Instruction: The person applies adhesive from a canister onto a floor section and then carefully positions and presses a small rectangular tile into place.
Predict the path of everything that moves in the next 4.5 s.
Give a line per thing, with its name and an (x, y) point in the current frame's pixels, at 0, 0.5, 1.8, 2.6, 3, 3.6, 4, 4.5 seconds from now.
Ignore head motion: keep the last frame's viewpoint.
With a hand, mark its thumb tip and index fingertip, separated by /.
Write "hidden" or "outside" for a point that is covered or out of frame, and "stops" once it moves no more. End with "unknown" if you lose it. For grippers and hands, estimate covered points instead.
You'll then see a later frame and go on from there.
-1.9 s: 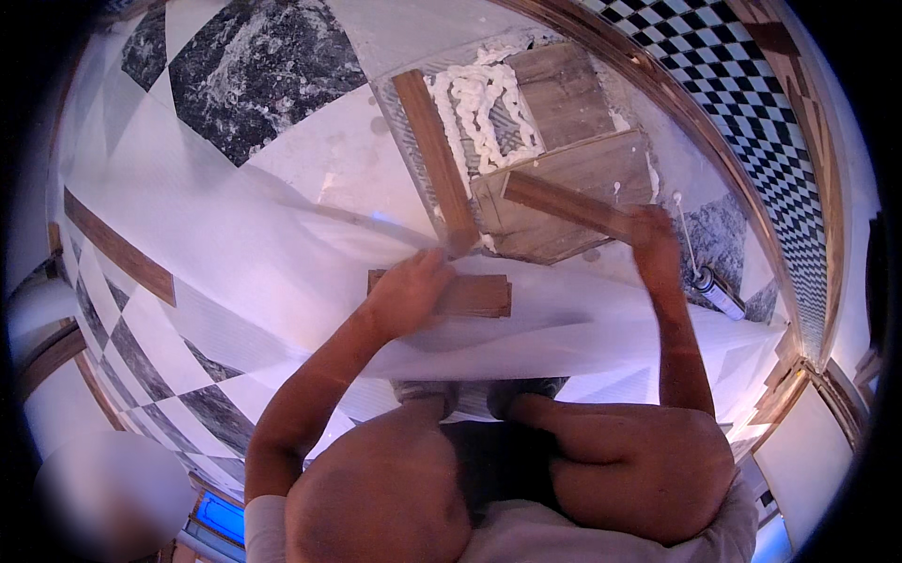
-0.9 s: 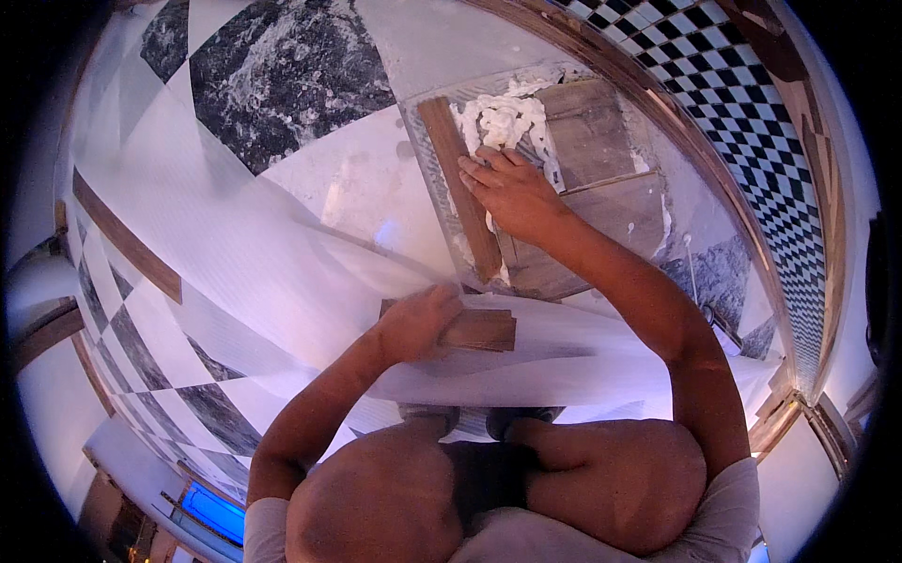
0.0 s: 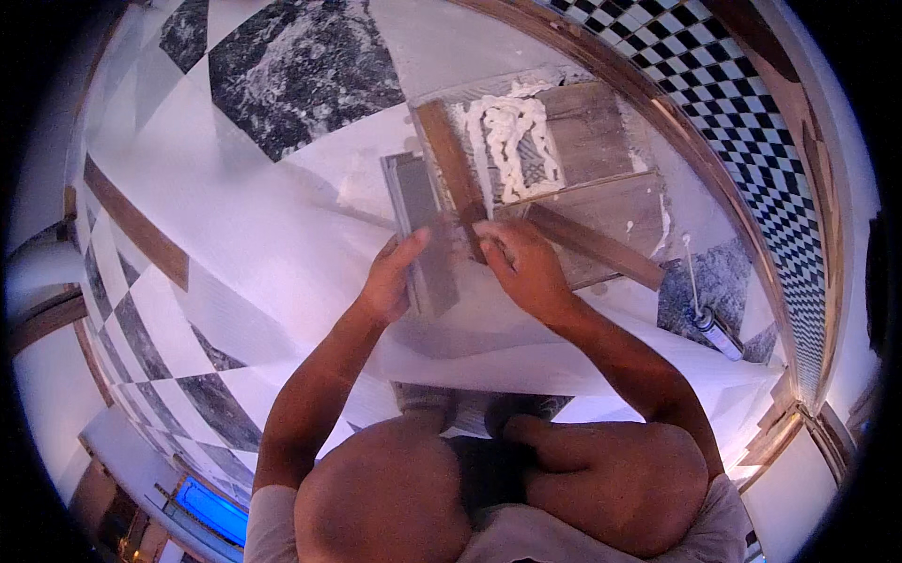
stack of short wood-grain tiles: (420, 232) (435, 226) (418, 239) (419, 232) (441, 240) (425, 252) stops
short wood-grain tile: hidden (458, 226) (479, 141) (486, 142) stops
short wood-grain tile: hidden hidden hidden (455, 228) (497, 222) (522, 128) stops
left hand: (422, 230)/(442, 225) (445, 217)/(468, 216) (440, 244)/(439, 233) (447, 234)/(458, 234) (454, 238)/(468, 236) (437, 249)/(452, 251) stops
right hand: (485, 250)/(483, 229) (472, 279)/(483, 245) (497, 165)/(487, 139) (465, 292)/(488, 239) (513, 255)/(519, 232) (544, 166)/(539, 138) (536, 144)/(523, 120) (530, 137)/(521, 117)

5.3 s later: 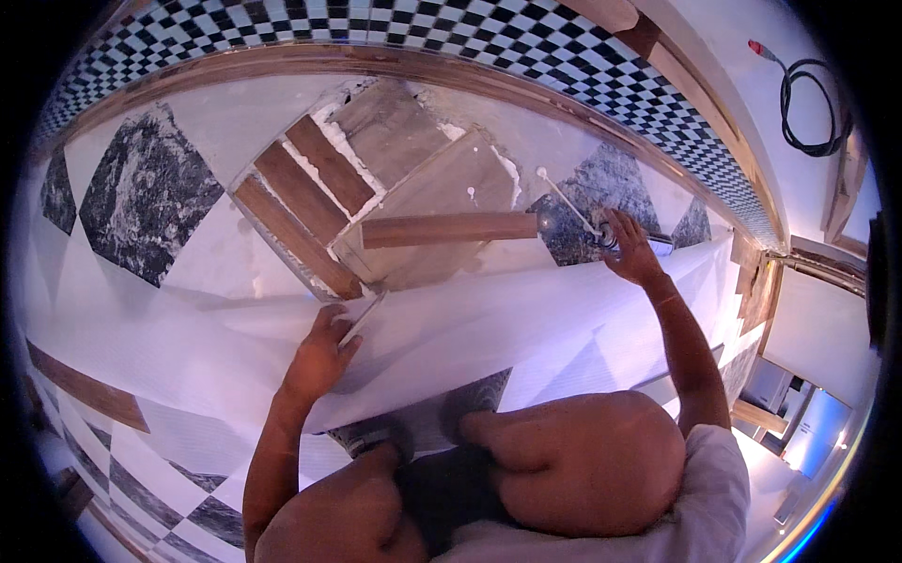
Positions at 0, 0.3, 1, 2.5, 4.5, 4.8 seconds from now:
stack of short wood-grain tiles: (352, 324) (354, 343) (377, 365) (388, 371) (380, 369) (380, 371)
foam adhesive canister with nozzle: (637, 242) (638, 240) (575, 308) (231, 326) (622, 294) (579, 299)
left hand: (358, 341)/(352, 329) (357, 359)/(354, 344) (366, 382)/(367, 365) (374, 378)/(374, 372) (369, 384)/(366, 371) (370, 388)/(367, 371)
right hand: (609, 252)/(607, 207) (610, 253)/(603, 209) (551, 267)/(506, 217) (262, 219)/(248, 191) (549, 235)/(524, 184) (508, 251)/(484, 196)

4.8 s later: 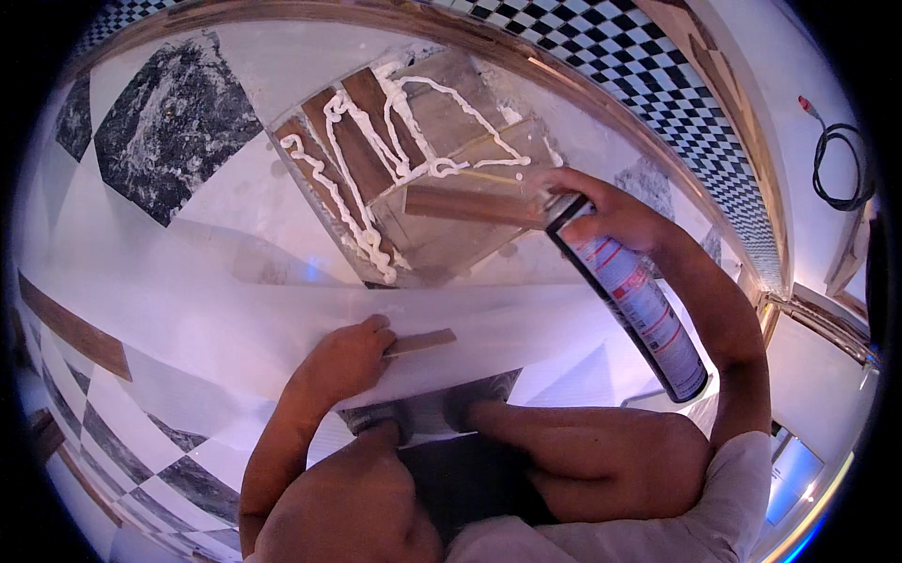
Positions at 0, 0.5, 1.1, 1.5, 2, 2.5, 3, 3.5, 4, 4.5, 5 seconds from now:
long wood-grain plank: (482, 208) (482, 208) (482, 208) (482, 208) (482, 208) (482, 208) (482, 210) (412, 182) (337, 202) (335, 199) (335, 193)
stack of short wood-grain tiles: (399, 345) (393, 347) (386, 346) (367, 337) (318, 290) (325, 276) (352, 315) (368, 340) (371, 355) stops
foam adhesive canister with nozzle: (630, 296) (664, 298) (679, 240) (660, 241) stops
left hand: (386, 361)/(385, 343) (383, 359)/(383, 342) (379, 361)/(382, 342) (380, 344)/(379, 322) (324, 286)/(344, 277) (329, 278)/(341, 266) (360, 321)/(363, 319) (372, 356)/(368, 340) (372, 370)/(373, 355) stops
right hand: (567, 239)/(542, 183) (625, 275)/(605, 231) (639, 250)/(613, 236) (639, 253)/(609, 240) (619, 254)/(609, 230) (461, 323)/(459, 315) (520, 234)/(517, 209) (460, 226)/(463, 188) (360, 227)/(365, 197) (368, 222)/(323, 189) (369, 217)/(324, 185)

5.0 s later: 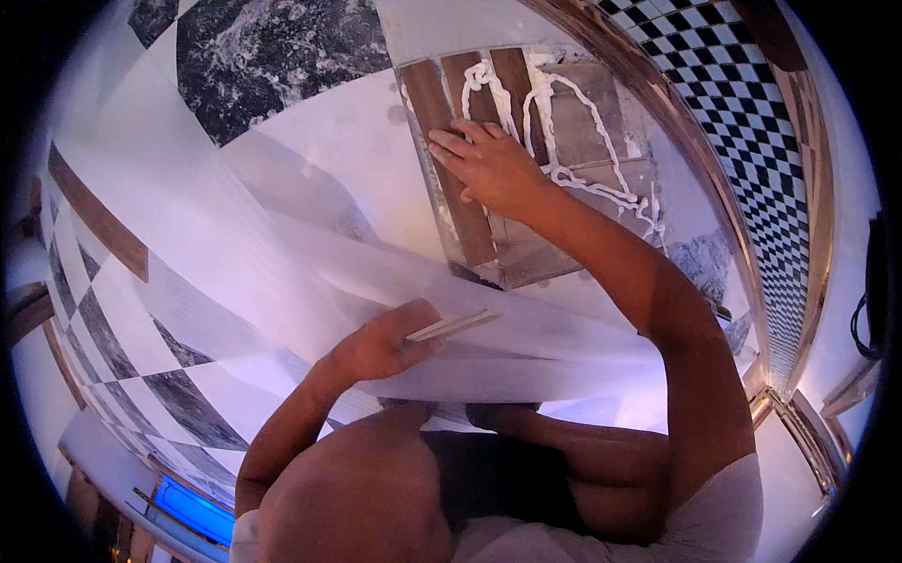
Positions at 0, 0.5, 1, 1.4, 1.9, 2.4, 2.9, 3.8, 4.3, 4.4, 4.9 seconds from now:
stack of short wood-grain tiles: (438, 331) (437, 326) (439, 323) (438, 329) (439, 328) (438, 328) (442, 324) (439, 309) (393, 260) (386, 257) (403, 273)
short wood-grain tile: hidden hidden hidden hidden hidden hidden hidden hidden (422, 261) (421, 257) (492, 171)
left hand: (433, 345)/(435, 330) (435, 344)/(436, 326) (434, 342)/(434, 325) (431, 346)/(433, 325) (432, 345)/(434, 325) (433, 345)/(433, 329) (436, 341)/(435, 324) (437, 328)/(433, 310) (418, 264)/(425, 256) stops
right hand: (469, 194)/(436, 146) (471, 207)/(437, 145) (467, 207)/(434, 144) (470, 205)/(434, 144) (470, 206)/(433, 143) (468, 219)/(439, 153) (469, 224)/(440, 157) (465, 208)/(446, 153) (450, 277)/(454, 263) (438, 277)/(448, 264) (509, 184)/(517, 184)

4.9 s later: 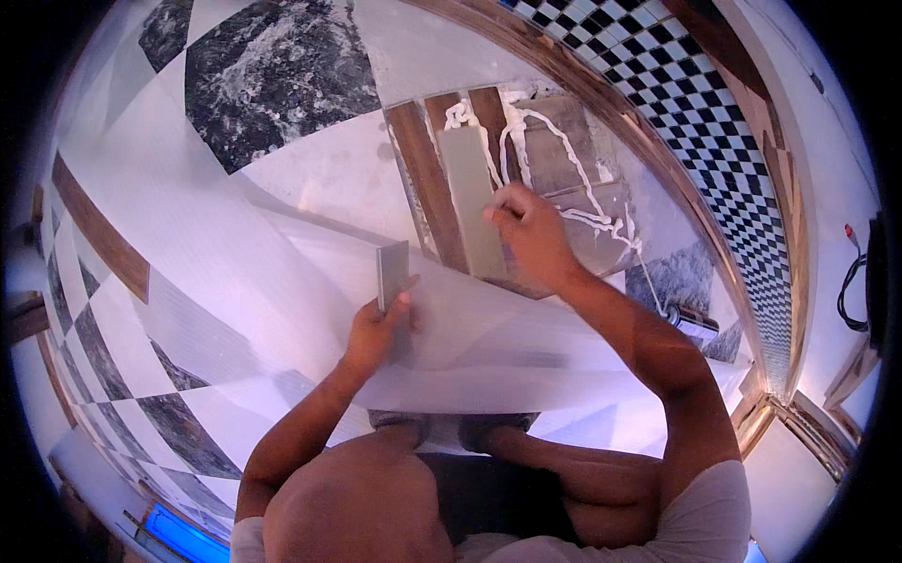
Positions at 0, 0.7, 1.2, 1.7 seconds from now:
short wood-grain tile: (474, 203) (454, 145) (456, 151) (461, 151)
right hand: (489, 214)/(496, 214) (459, 164)/(475, 153) (467, 175)/(455, 146) (468, 178)/(455, 145)

